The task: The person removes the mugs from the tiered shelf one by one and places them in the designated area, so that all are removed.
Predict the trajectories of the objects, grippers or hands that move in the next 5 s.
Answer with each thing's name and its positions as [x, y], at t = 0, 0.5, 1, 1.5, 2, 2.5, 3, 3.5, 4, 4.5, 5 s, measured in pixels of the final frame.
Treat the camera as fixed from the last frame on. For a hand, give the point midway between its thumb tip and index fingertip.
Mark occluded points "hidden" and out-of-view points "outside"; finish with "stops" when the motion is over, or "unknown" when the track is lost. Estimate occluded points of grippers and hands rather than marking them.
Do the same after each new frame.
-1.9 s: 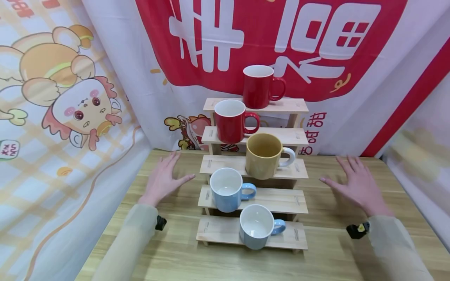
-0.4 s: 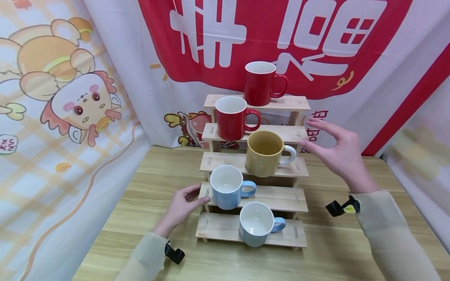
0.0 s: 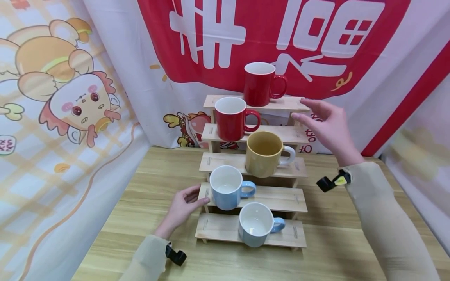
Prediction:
red mug with white interior: [259, 84] [259, 84] [259, 84] [259, 84] [261, 83] [290, 86] [335, 92] [342, 116] [333, 141] [325, 156] [318, 160]
right hand: [294, 106] [282, 78] [272, 76] [272, 76] [276, 77] [307, 80] [357, 88] [360, 114] [347, 141] [336, 158] [327, 161]

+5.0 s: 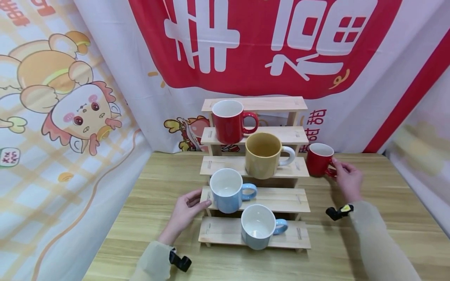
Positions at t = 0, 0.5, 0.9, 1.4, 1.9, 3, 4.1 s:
right hand: [329, 160] [323, 164] [324, 167] [337, 156] [331, 131] [253, 112] [242, 114]

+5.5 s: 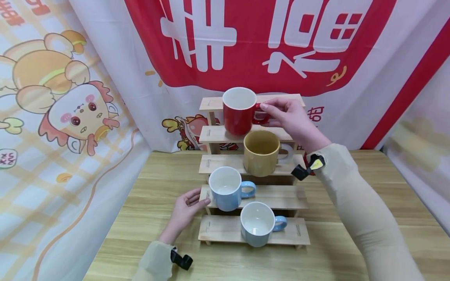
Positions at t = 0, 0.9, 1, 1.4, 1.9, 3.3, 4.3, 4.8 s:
red mug with white interior: [239, 111] [315, 97] [324, 99] [352, 113] [365, 120] [346, 157] stops
right hand: [256, 106] [338, 97] [349, 98] [376, 114] [384, 125] [355, 161] [359, 157] [356, 128]

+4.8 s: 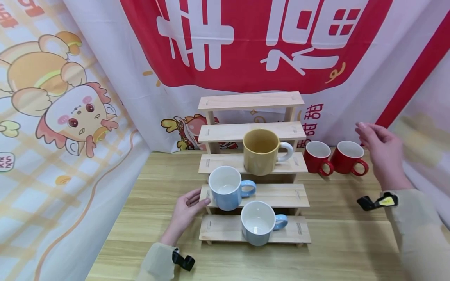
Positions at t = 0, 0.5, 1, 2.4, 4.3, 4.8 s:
mustard yellow mug with white handle: [260, 151] [260, 151] [260, 151] [261, 152] [328, 146] [371, 146]
right hand: [355, 125] [320, 123] [291, 139] [277, 144] [352, 146] [395, 148]

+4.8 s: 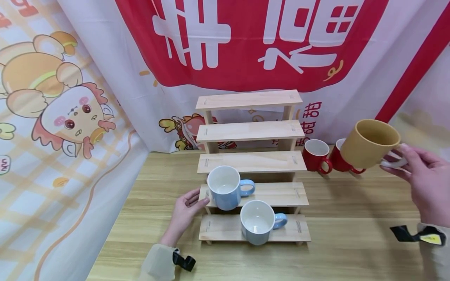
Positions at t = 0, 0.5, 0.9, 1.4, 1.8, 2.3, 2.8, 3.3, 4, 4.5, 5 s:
mustard yellow mug with white handle: [369, 144] [393, 159] [391, 166] [384, 159] [381, 156] stops
right hand: [393, 146] [415, 165] [406, 173] [392, 164] [389, 162] [393, 169] [409, 153] [375, 132] [301, 146] [265, 172] [249, 180]

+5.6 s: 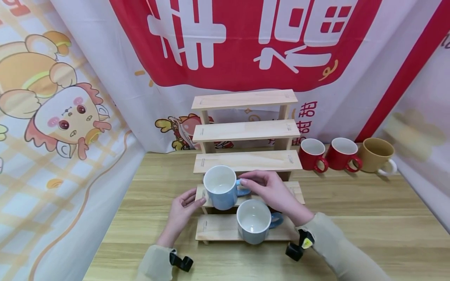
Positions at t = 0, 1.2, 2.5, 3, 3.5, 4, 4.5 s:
light blue mug with white interior: [221, 187] [221, 188] [223, 186] [225, 187] [236, 179] [267, 163] [308, 149]
right hand: [237, 179] [237, 180] [239, 181] [242, 180] [254, 174] [288, 162] [330, 152]

